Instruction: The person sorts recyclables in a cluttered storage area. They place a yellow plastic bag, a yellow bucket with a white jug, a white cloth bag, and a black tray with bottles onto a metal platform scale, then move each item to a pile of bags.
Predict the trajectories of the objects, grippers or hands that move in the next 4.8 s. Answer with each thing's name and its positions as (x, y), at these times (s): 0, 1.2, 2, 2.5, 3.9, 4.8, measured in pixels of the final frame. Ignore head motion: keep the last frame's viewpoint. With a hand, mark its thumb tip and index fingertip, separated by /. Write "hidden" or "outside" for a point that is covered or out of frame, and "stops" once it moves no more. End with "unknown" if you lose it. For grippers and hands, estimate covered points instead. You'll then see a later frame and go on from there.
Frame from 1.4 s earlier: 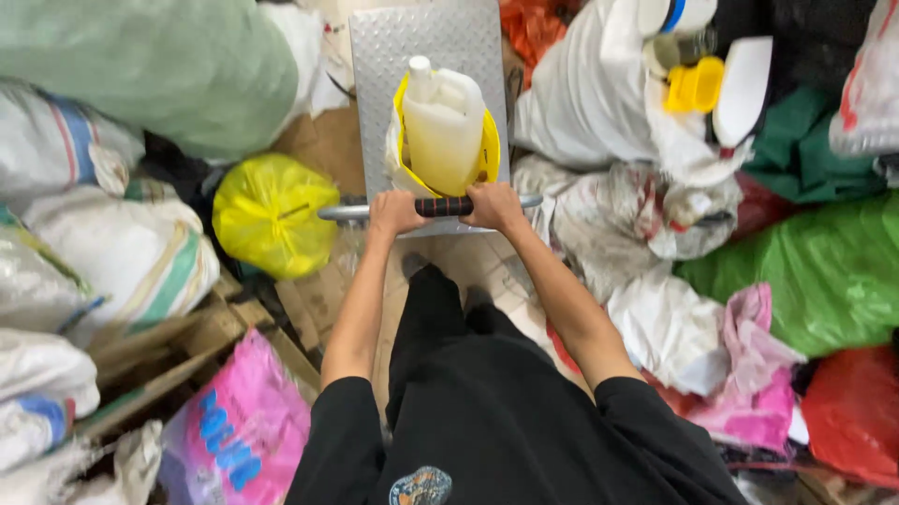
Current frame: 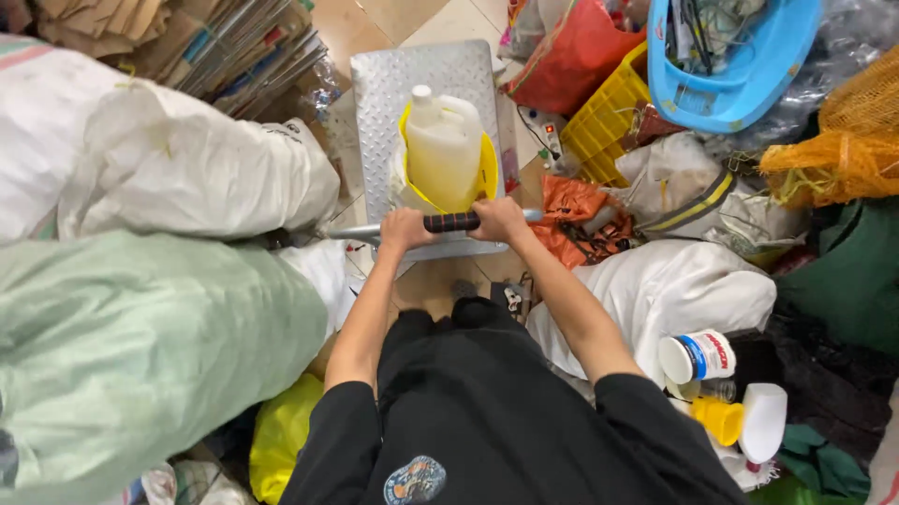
metal platform cart with handle: (424, 140) outside outside outside (402, 74) (409, 225)
yellow-lined bag holding a white jug: (445, 157) (445, 157) (445, 157) outside (424, 85) (437, 254)
left hand: (438, 237)/(418, 228) outside outside outside/(415, 16) (420, 151)/(410, 141) (402, 306)/(409, 302)
right hand: (469, 232)/(479, 219) outside outside outside (448, 168)/(454, 151) (454, 349)/(458, 325)

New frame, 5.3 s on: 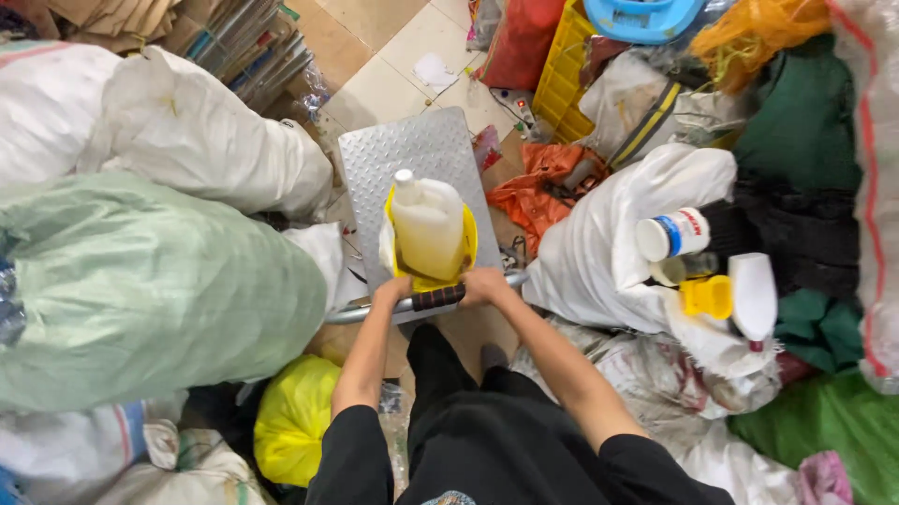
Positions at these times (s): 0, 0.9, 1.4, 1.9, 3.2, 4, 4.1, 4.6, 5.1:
metal platform cart with handle: (419, 208) (440, 280) (437, 312) (435, 308) (407, 194) (399, 109) (393, 97) (384, 38) outside
yellow-lined bag holding a white jug: (428, 234) (458, 364) stops
left hand: (418, 286)/(417, 280) (484, 435)/(487, 401) (464, 490)/(450, 462) (461, 462)/(442, 437) (397, 261)/(396, 240) (389, 114)/(387, 106) (388, 101)/(388, 92) (375, 9)/(372, 0) outside
right hand: (463, 300)/(467, 287) (503, 429)/(493, 385) (495, 489)/(487, 445) (489, 463)/(483, 426) (423, 254)/(429, 241) (412, 103)/(415, 91) (411, 85)/(416, 74) outside outside

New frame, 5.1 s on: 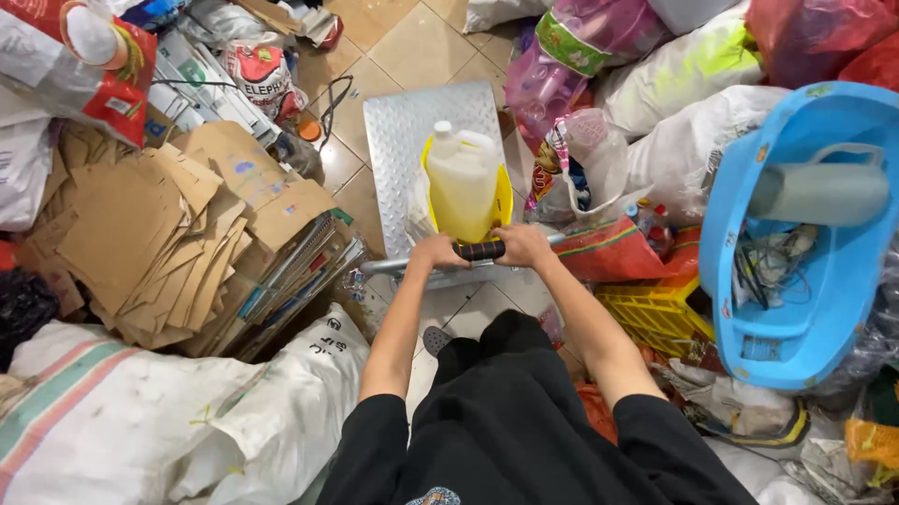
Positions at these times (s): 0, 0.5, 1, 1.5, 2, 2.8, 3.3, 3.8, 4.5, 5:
metal platform cart with handle: (438, 180) (430, 113) (417, 44) outside outside stops
yellow-lined bag holding a white jug: (462, 187) (462, 187) (462, 187) (462, 187) outside outside outside outside outside outside
left hand: (470, 268)/(467, 242) (455, 160)/(448, 150) (448, 33)/(439, 53) outside outside outside outside outside outside outside
right hand: (495, 258)/(492, 236) (478, 150)/(482, 135) (473, 36)/(477, 24) outside outside outside outside outside outside outside

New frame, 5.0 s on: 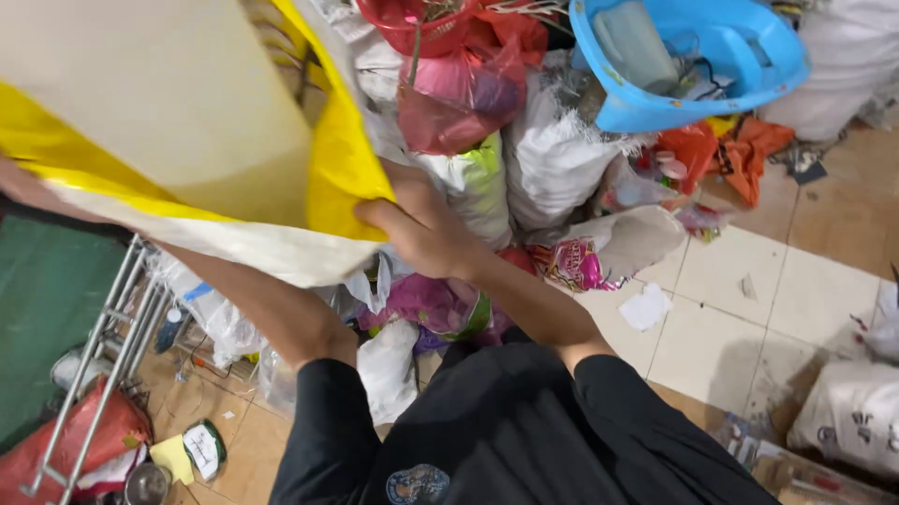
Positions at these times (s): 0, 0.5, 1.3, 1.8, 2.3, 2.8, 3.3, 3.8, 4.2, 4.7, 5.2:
yellow-lined bag holding a white jug: (183, 140) (331, 78) (372, 74) (365, 104) (387, 158) stops
white sack with pink print: (611, 250) (611, 250) (611, 250) (611, 250) (611, 250) (611, 250) (619, 255) (624, 259) (638, 248) (657, 256) (652, 290)
left hand: outside/(22, 39) (242, 17)/(240, 26) (406, 101)/(354, 85) (388, 109)/(342, 87) (488, 238)/(469, 211) (562, 266)/(556, 251) (603, 264)/(572, 259) (626, 280)/(620, 275) (620, 253)/(620, 250) (623, 266)/(616, 251) (633, 336)/(630, 318)
right hand: (367, 207)/(341, 180) (351, 58)/(345, 55) outside (490, 140)/(486, 133) (584, 297)/(581, 292) (662, 275)/(656, 271) (670, 264)/(679, 262) (668, 255)/(666, 268) (696, 239)/(696, 252) (721, 243)/(709, 254) (722, 259)/(704, 263)

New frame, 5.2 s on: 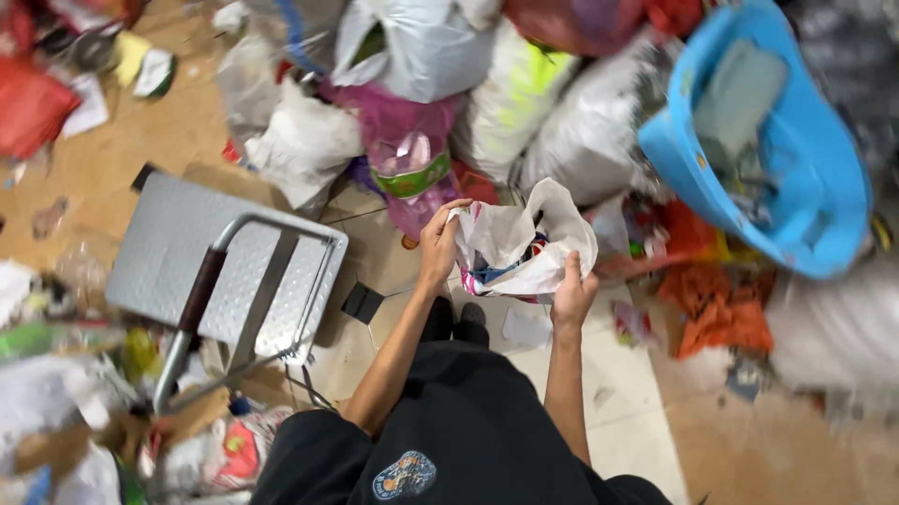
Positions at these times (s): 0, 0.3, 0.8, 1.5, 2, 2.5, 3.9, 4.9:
metal platform cart with handle: (225, 267) (225, 267) (225, 267) (225, 267) (225, 267) (225, 267) (221, 274) (300, 302)
white sack with pink print: (520, 245) (451, 224) (107, 203) (25, 267) (116, 311) (165, 291) (162, 307) outside
left hand: (455, 216)/(469, 206) (358, 215)/(370, 199) (116, 246)/(123, 224) (43, 330)/(47, 318) (63, 371)/(64, 364) (181, 355)/(182, 360) (235, 346)/(216, 344) (365, 405)/(351, 404)
right hand: (576, 253)/(564, 249) (514, 188)/(515, 187) (105, 136)/(121, 132) (49, 190)/(69, 201) (109, 247)/(141, 250) (193, 252)/(214, 245) (210, 280)/(221, 274) (358, 347)/(378, 337)

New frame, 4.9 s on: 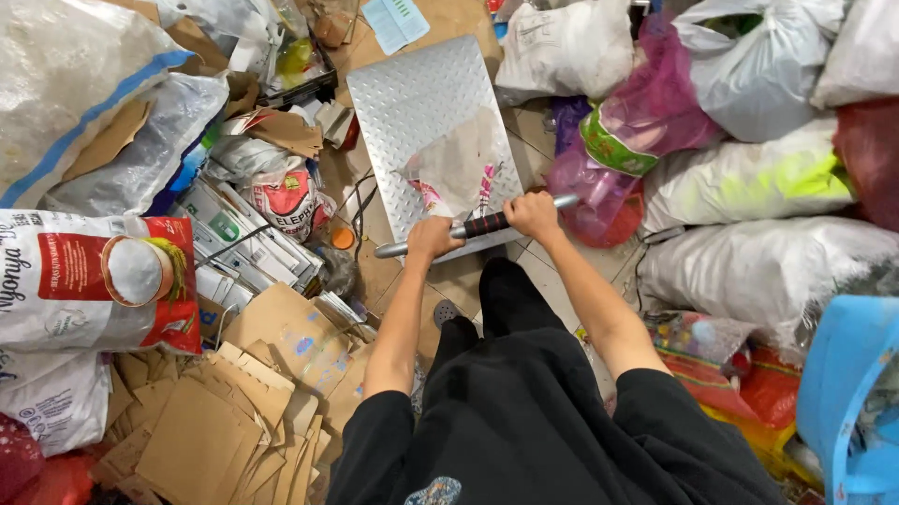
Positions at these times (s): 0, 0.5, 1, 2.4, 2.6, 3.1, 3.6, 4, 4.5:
metal platform cart with handle: (435, 147) (475, 235) (520, 335) outside outside outside outside outside outside
left hand: (461, 244)/(449, 233) (451, 322)/(436, 313) (494, 415)/(481, 405) outside outside outside outside outside outside
right hand: (503, 203)/(519, 212) (496, 292)/(509, 298) (540, 386)/(551, 389) outside outside outside outside outside outside

